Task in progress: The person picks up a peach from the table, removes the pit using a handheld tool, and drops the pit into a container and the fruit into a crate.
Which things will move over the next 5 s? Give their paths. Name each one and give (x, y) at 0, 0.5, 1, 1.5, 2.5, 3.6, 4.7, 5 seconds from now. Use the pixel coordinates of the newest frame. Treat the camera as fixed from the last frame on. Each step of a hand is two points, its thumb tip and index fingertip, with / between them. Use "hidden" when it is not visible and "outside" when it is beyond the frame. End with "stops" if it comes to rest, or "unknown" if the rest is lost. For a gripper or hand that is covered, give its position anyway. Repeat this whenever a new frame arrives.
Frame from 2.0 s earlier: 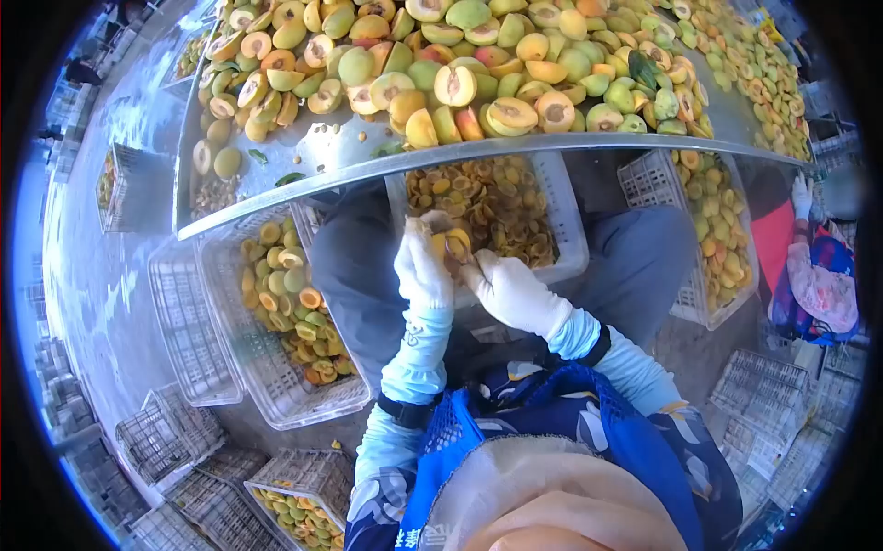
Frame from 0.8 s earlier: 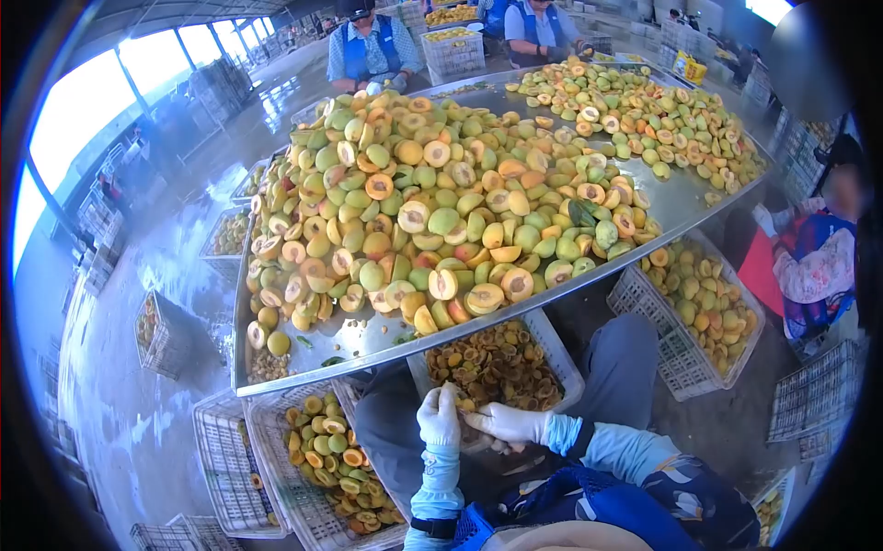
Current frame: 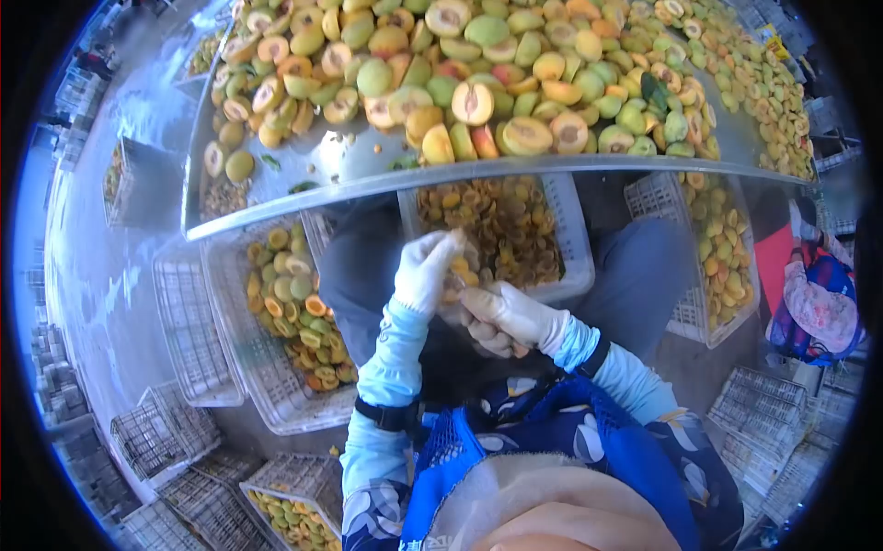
metal pitting tool: (457, 282) (521, 237) (465, 225) (402, 404) (463, 275) (505, 261) (518, 222) (542, 227)
yellow peach half: (461, 267) (327, 257) hidden hidden hidden hidden hidden hidden
yellow-green peach half: (341, 105) (341, 105) (341, 105) (341, 116) (453, 262) (300, 256) hidden hidden
yellow peach half: hidden hidden hidden hidden hidden hidden (429, 199) (458, 216)
left hand: (459, 239)/(468, 254) (301, 228)/(309, 225) (322, 123)/(303, 135) (353, 118)/(331, 107) (407, 228)/(442, 227) (286, 230)/(292, 220) (430, 207)/(400, 154) (467, 255)/(470, 231)
right hand: (465, 290)/(471, 324) (516, 242)/(520, 258) (483, 248)/(479, 250) (490, 472)/(459, 407) (463, 297)/(484, 285) (504, 267)/(518, 271) (511, 246)/(505, 255) (525, 252)/(523, 254)

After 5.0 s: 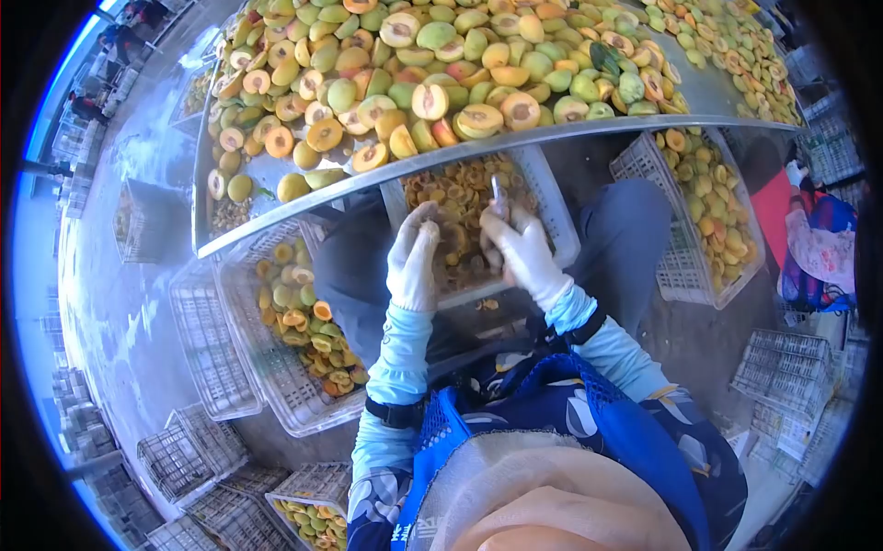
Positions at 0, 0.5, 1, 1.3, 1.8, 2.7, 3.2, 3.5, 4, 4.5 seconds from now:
metal pitting tool: (498, 196) (556, 202) (519, 213) (508, 212) (496, 241) (483, 247) (477, 265) (471, 271) (470, 258) (472, 247)
yellow peach half: (420, 196) (463, 215) (499, 231) (483, 239) (484, 235) (478, 235) (469, 252) (466, 259) (463, 246) (345, 252)
left hand: (431, 229)/(434, 209) (513, 265)/(506, 245) (508, 255)/(486, 201) (452, 216)/(474, 208) (459, 219)/(474, 208) (465, 222)/(461, 213) (455, 230)/(467, 230) (458, 234)/(469, 236) (447, 225)/(465, 223) (329, 243)/(340, 232)
right hand: (485, 220)/(486, 223) (546, 207)/(542, 218) (504, 228)/(510, 222) (508, 235)/(510, 234) (495, 255)/(507, 258) (482, 256)/(485, 278) (474, 268)/(477, 301) (473, 272)/(477, 305) (473, 262)/(475, 295) (499, 255)/(501, 261)

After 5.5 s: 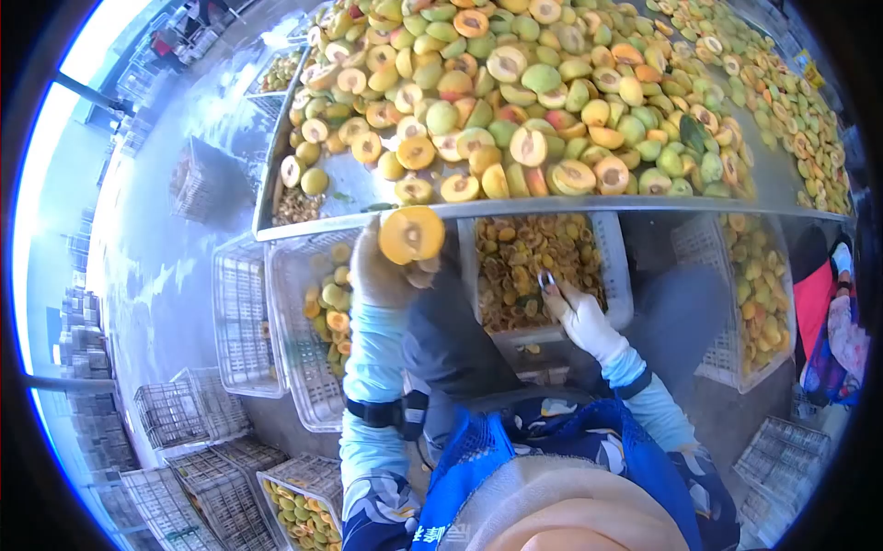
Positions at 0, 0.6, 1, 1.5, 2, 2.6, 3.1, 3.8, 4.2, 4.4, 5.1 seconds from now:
metal pitting tool: (548, 282) (503, 292) (501, 309) (556, 292) (553, 301) (491, 285) (496, 288) (506, 303) (555, 303) (552, 298) (536, 275)
orange-fleshed peach half: (411, 234) (498, 284) (512, 291) (350, 280) hidden hidden hidden hidden hidden hidden hidden
yellow-green peach half: (413, 190) (413, 190) (413, 190) (413, 190) (426, 173) (478, 279) (483, 282) (524, 285) hidden hidden hidden
small yellow peach half: (392, 165) (392, 165) (392, 165) (392, 165) (392, 165) (392, 165) (392, 165) (392, 165) (392, 165) (400, 180) (444, 253)
left hand: (362, 216)/(413, 210) (469, 271)/(487, 256) (503, 268)/(514, 264) (347, 277)/(338, 262) (432, 177)/(414, 163) (438, 237)/(486, 241) (468, 255)/(484, 249) (512, 262)/(526, 256) (344, 253)/(332, 244) (390, 181)/(377, 169) (401, 231)/(451, 223)
right hand: (548, 301)/(550, 299) (508, 312)/(519, 302) (505, 313)/(506, 344) (551, 307)/(559, 304) (551, 314)/(558, 310) (500, 304)/(519, 298) (496, 300)/(504, 313) (513, 305)/(511, 341) (555, 308)/(565, 311) (550, 306)/(560, 312) (540, 289)/(537, 313)

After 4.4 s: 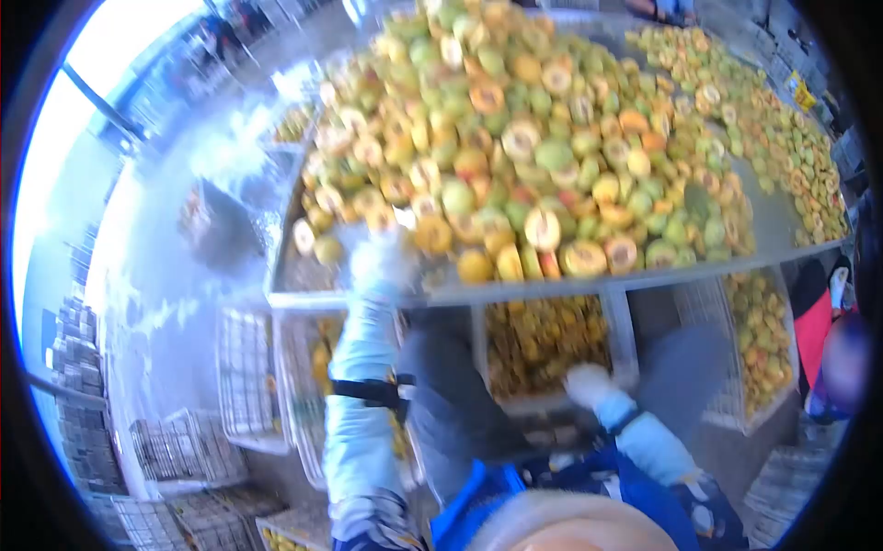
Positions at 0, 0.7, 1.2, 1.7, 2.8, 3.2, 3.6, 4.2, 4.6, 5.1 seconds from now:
metal pitting tool: (561, 369) (549, 355) (506, 366) (524, 369) (549, 377) (540, 372) (540, 345) (501, 360) (505, 368) (535, 372)
small yellow peach half: (416, 258) (463, 337) (501, 357) (519, 349) hidden hidden hidden hidden hidden hidden
orange-fleshed peach half: (389, 227) (389, 227) (389, 227) (389, 227) (389, 227) (399, 235) (403, 297) (493, 361) (502, 356) (395, 369)
left hand: (408, 259)/(394, 246) (424, 319)/(471, 310) (466, 337)/(505, 335) (506, 350)/(519, 337) (384, 234)/(366, 234) (406, 239)/(386, 227) (390, 281)/(401, 267) (452, 337)/(474, 320) (484, 329)/(495, 324) (395, 342)/(387, 335)
right hand: (559, 375)/(568, 379) (553, 368)/(550, 389) (512, 385)/(529, 379) (521, 382)/(529, 380) (550, 381)/(562, 381) (545, 377)/(555, 376) (539, 368)/(547, 371) (502, 379)/(520, 375) (504, 378)/(504, 401) (567, 378)/(576, 378)

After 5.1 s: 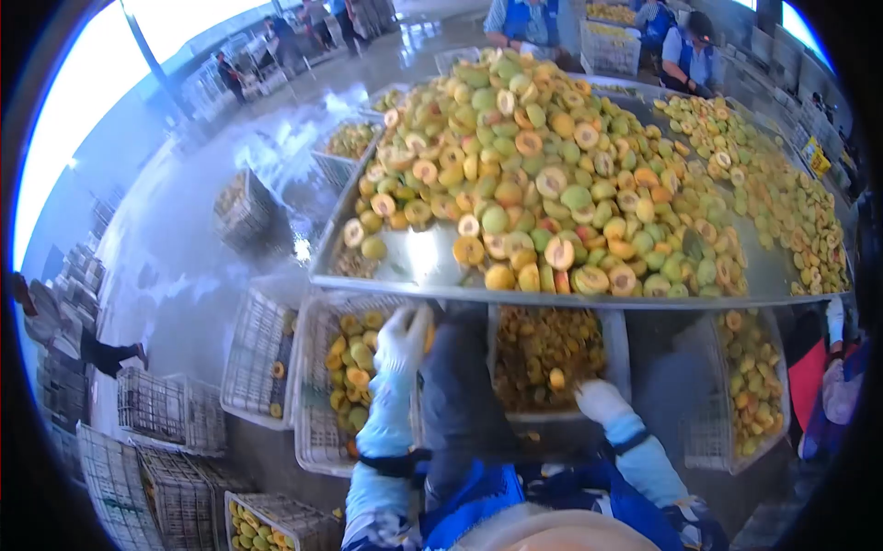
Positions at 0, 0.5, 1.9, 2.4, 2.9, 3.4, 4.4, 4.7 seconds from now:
metal pitting tool: (540, 370) (554, 385) (525, 361) (530, 346) (534, 331) (543, 340) (522, 360) (521, 361)
golden peach half: (468, 251) hidden (517, 339) (523, 332) (512, 356) (519, 357) (511, 351) (515, 351)
left hand: (429, 315)/(422, 312) (485, 250)/(465, 233) (502, 320)/(506, 321) (503, 317)/(506, 315) (491, 332)/(518, 328) (526, 353)/(523, 342) (484, 331)/(511, 327) (495, 338)/(506, 331)
right hand: (566, 387)/(573, 392) (554, 388)/(563, 394) (518, 361)/(521, 367) (524, 354)/(528, 362) (528, 351)/(529, 348) (530, 361)/(535, 361) (523, 377)/(535, 379) (519, 371)/(523, 373)

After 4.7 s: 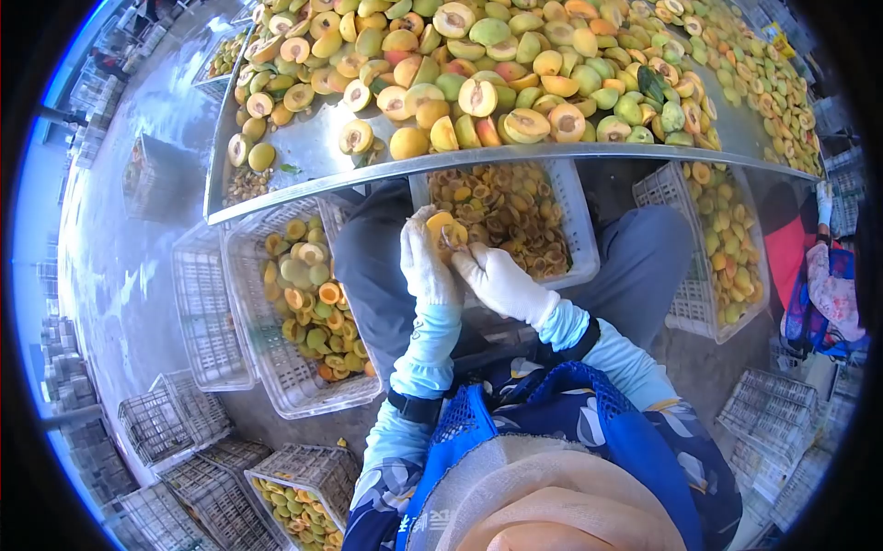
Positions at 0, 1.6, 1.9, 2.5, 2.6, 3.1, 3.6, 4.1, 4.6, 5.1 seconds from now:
metal pitting tool: (454, 245) (494, 235) (515, 252) (485, 231) (463, 230) (448, 249) (454, 248) (450, 244) (456, 243) (467, 238)
golden peach half: (444, 233) (289, 247) hidden hidden hidden hidden hidden hidden hidden hidden
yellow peach half: (356, 136) (356, 136) (356, 136) (416, 209) (430, 219) (440, 235) (448, 231) (449, 229) (461, 230) (473, 227)
left hand: (412, 225)/(427, 211) (287, 230)/(285, 223) (317, 164)/(295, 159) (351, 174)/(408, 164) (364, 181)/(421, 174) (407, 204)/(436, 206) (437, 206)/(446, 207) (422, 210)/(438, 206) (435, 210)/(451, 208) (457, 199)/(469, 198)
right hand: (454, 259)/(462, 257) (504, 250)/(503, 271) (510, 257)/(523, 259) (495, 252)/(502, 255) (473, 258)/(488, 256) (451, 267)/(457, 263) (452, 261)/(460, 277) (454, 249)/(464, 288) (463, 248)/(472, 286) (471, 239)/(479, 271)

